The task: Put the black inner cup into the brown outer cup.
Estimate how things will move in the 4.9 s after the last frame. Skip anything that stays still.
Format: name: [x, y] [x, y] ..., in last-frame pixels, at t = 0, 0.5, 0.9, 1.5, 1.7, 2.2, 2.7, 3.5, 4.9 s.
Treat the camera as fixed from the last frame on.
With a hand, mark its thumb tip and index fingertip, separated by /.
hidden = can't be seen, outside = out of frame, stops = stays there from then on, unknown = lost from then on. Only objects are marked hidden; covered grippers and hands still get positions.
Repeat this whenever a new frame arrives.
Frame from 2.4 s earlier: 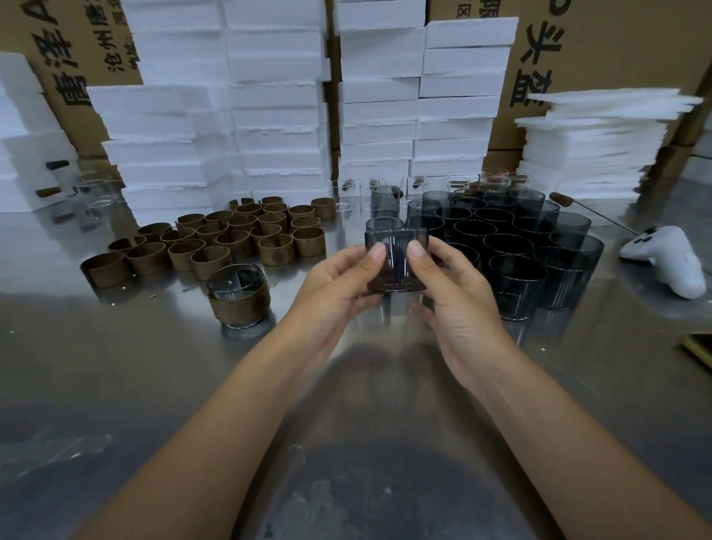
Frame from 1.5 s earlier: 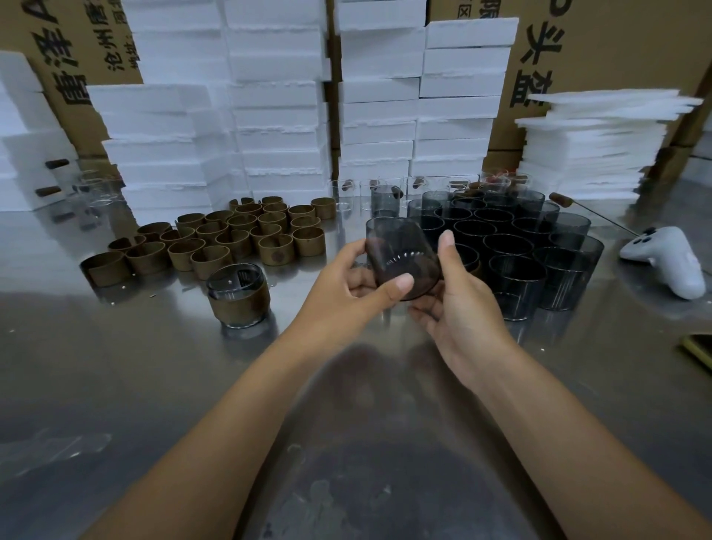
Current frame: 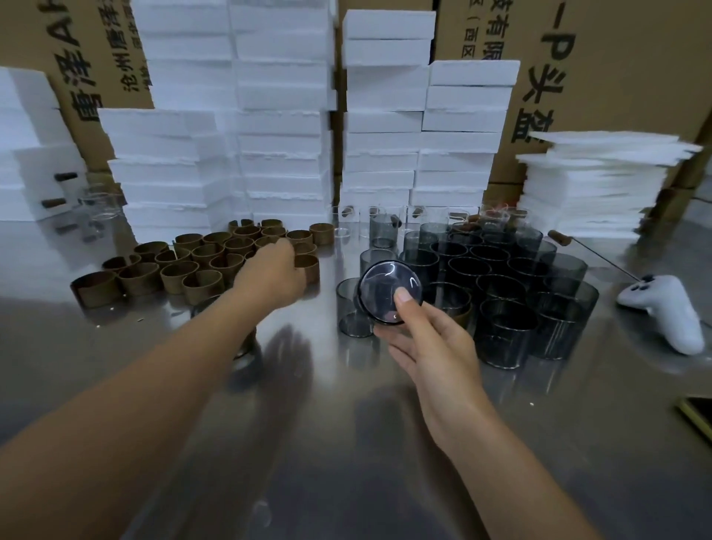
smoky black glass cup: [389, 292] [386, 291] [377, 304] [379, 337] [379, 339] [380, 343] [376, 343] [371, 334] [379, 319]
brown outer cup sleeve: hidden [283, 300] [331, 254] [377, 298] [375, 306] [385, 311] [386, 305] [386, 299] [383, 324]
left hand: [299, 267]/[291, 258] [287, 284]/[283, 282] [348, 235]/[328, 269] [386, 311]/[382, 272] [389, 307]/[393, 285] [382, 303]/[384, 270] [384, 307]/[384, 263] [378, 292]/[396, 292] [371, 329]/[379, 288]
right hand: [394, 292]/[392, 296] [385, 293]/[383, 296] [379, 299]/[379, 306] [387, 304]/[383, 309] [391, 297]/[382, 300] [422, 281]/[369, 304] [390, 301]/[389, 307] [403, 299]/[386, 290] [417, 292]/[381, 293]

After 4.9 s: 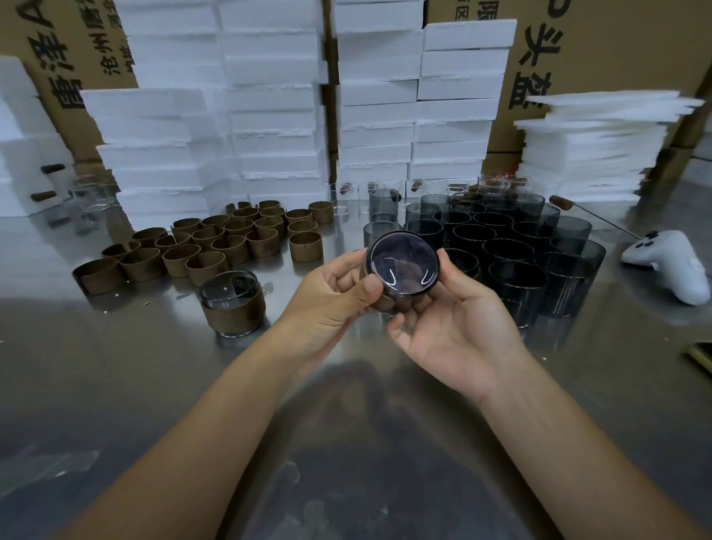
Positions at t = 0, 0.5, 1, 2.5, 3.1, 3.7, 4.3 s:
smoky black glass cup: [402, 266] [399, 269] [413, 267] [431, 290] [439, 269] stops
brown outer cup sleeve: [397, 285] [384, 281] [409, 260] [431, 303] [445, 283] stops
smoky black glass cup: hidden hidden hidden [363, 281] [352, 289] [393, 284] [408, 284]
left hand: [390, 284]/[388, 253] [399, 285]/[385, 247] [393, 293]/[385, 259] [363, 293]/[364, 265] [368, 284]/[341, 279] [411, 291]/[383, 245] [417, 289]/[419, 242]
right hand: [430, 251]/[392, 256] [424, 254]/[387, 268] [434, 244]/[400, 242] [412, 297]/[456, 264] [422, 295]/[425, 281] [362, 310]/[379, 270] [374, 291]/[394, 277]

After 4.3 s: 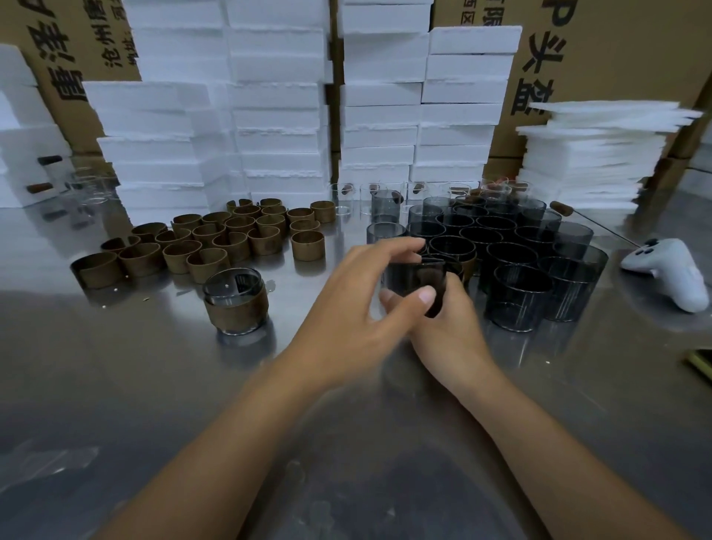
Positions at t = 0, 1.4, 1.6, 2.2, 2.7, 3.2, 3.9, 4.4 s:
smoky black glass cup: [415, 285] [412, 292] [417, 291] [411, 289] [411, 294] [420, 288] [399, 287] [371, 273]
left hand: [426, 290]/[428, 243] [416, 269]/[436, 252] [411, 261]/[432, 253] [384, 259]/[399, 248] [422, 269]/[434, 256] [390, 248]/[416, 255] [427, 290]/[400, 256] [395, 268]/[369, 239]
right hand: [380, 291]/[400, 278] [369, 308]/[389, 281] [378, 298]/[399, 280] [380, 302]/[396, 281] [366, 308]/[385, 280] [388, 297]/[408, 278] [370, 310]/[385, 269] [406, 304]/[392, 275]

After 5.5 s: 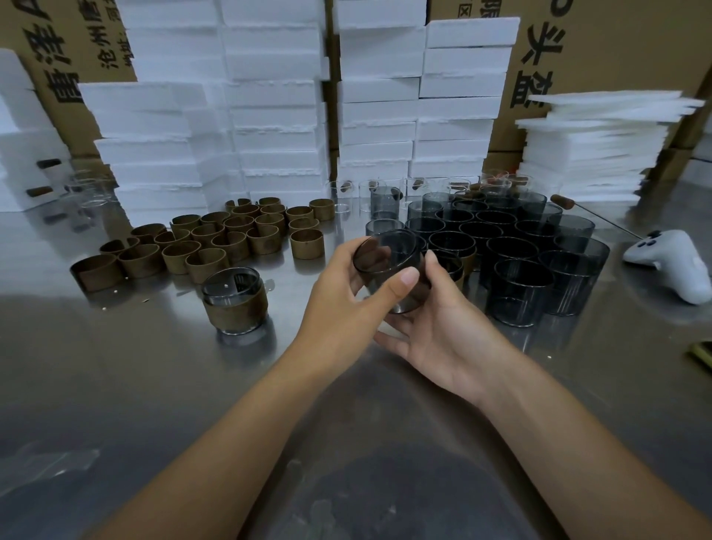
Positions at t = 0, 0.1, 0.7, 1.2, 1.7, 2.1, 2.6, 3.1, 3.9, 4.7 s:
left hand: [418, 277]/[394, 242] [419, 276]/[396, 239] [417, 288]/[393, 236] [417, 288]/[395, 239] [417, 270]/[399, 231] [411, 274]/[387, 230] [414, 282]/[394, 235] [399, 243]/[395, 252] [381, 248]/[408, 252] [397, 261]/[397, 252]
right hand: [417, 251]/[369, 261] [420, 248]/[361, 262] [417, 260]/[370, 297] [418, 261]/[393, 264] [425, 241]/[354, 256] [422, 250]/[357, 296] [417, 259]/[396, 273] [409, 247]/[389, 246] [416, 251]/[388, 242] [410, 251]/[398, 238]

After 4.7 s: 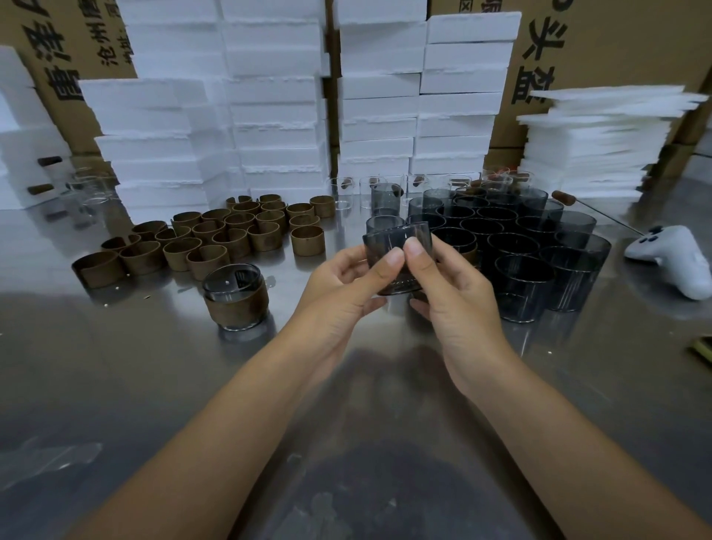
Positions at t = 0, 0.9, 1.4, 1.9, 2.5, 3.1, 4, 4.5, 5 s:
smoky black glass cup: [398, 259] [399, 257] [396, 260] [402, 251] [395, 250] [415, 257] [410, 243] [400, 246] [395, 249]
brown outer cup sleeve: [307, 239] [307, 239] [307, 239] [307, 239] [307, 239] [307, 239] [307, 239] [314, 230] [330, 233]
left hand: [397, 257]/[398, 248] [380, 250]/[390, 248] [380, 244]/[409, 252] [378, 241]/[393, 243] [371, 236]/[406, 246] [411, 275]/[399, 240] [375, 244]/[392, 262] [329, 239]/[317, 220] [328, 232]/[328, 236]
right hand: [410, 247]/[398, 234] [416, 239]/[388, 255] [415, 246]/[390, 252] [421, 236]/[391, 239] [425, 239]/[403, 234] [443, 230]/[411, 248] [419, 245]/[399, 260] [415, 247]/[394, 265] [408, 246]/[390, 265]

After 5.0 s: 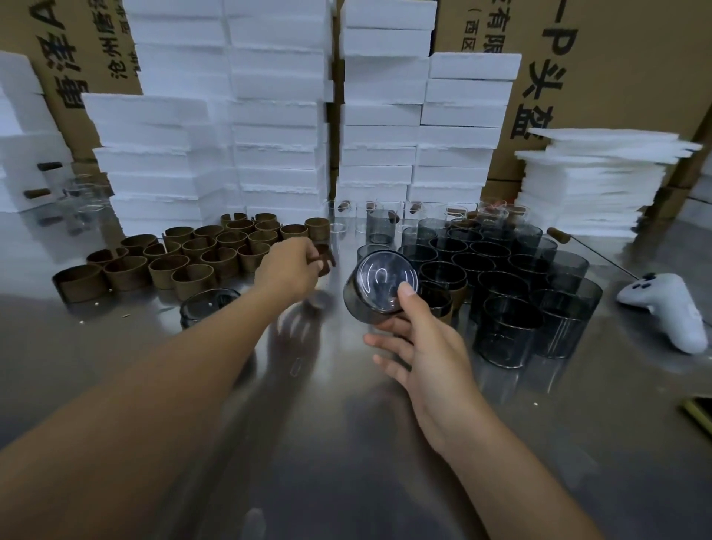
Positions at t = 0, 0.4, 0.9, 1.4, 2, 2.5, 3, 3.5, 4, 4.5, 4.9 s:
smoky black glass cup: [380, 286] [381, 298] [385, 310] [390, 313] [391, 310] [392, 305] [390, 303] [381, 290] [381, 289] [382, 289] [394, 317]
brown outer cup sleeve: [319, 261] [352, 254] [389, 289] [385, 293] [391, 293] [394, 292] [392, 294] [381, 289] [378, 304] [379, 309] [386, 310]
left hand: [318, 259]/[318, 263] [344, 270]/[347, 273] [395, 307]/[390, 307] [393, 316]/[380, 250] [388, 302]/[381, 249] [378, 306]/[395, 266] [366, 293]/[390, 270] [362, 295]/[380, 287] [361, 317]/[372, 287] [360, 317]/[371, 280] [379, 351]/[381, 280]
right hand: [394, 284]/[375, 302] [395, 289]/[375, 306] [401, 289]/[373, 301] [422, 273]/[375, 284] [406, 288]/[392, 281] [408, 286]/[392, 277] [413, 278]/[388, 285] [425, 279]/[371, 283] [422, 277]/[379, 285] [416, 279]/[385, 288] [416, 280]/[370, 291]

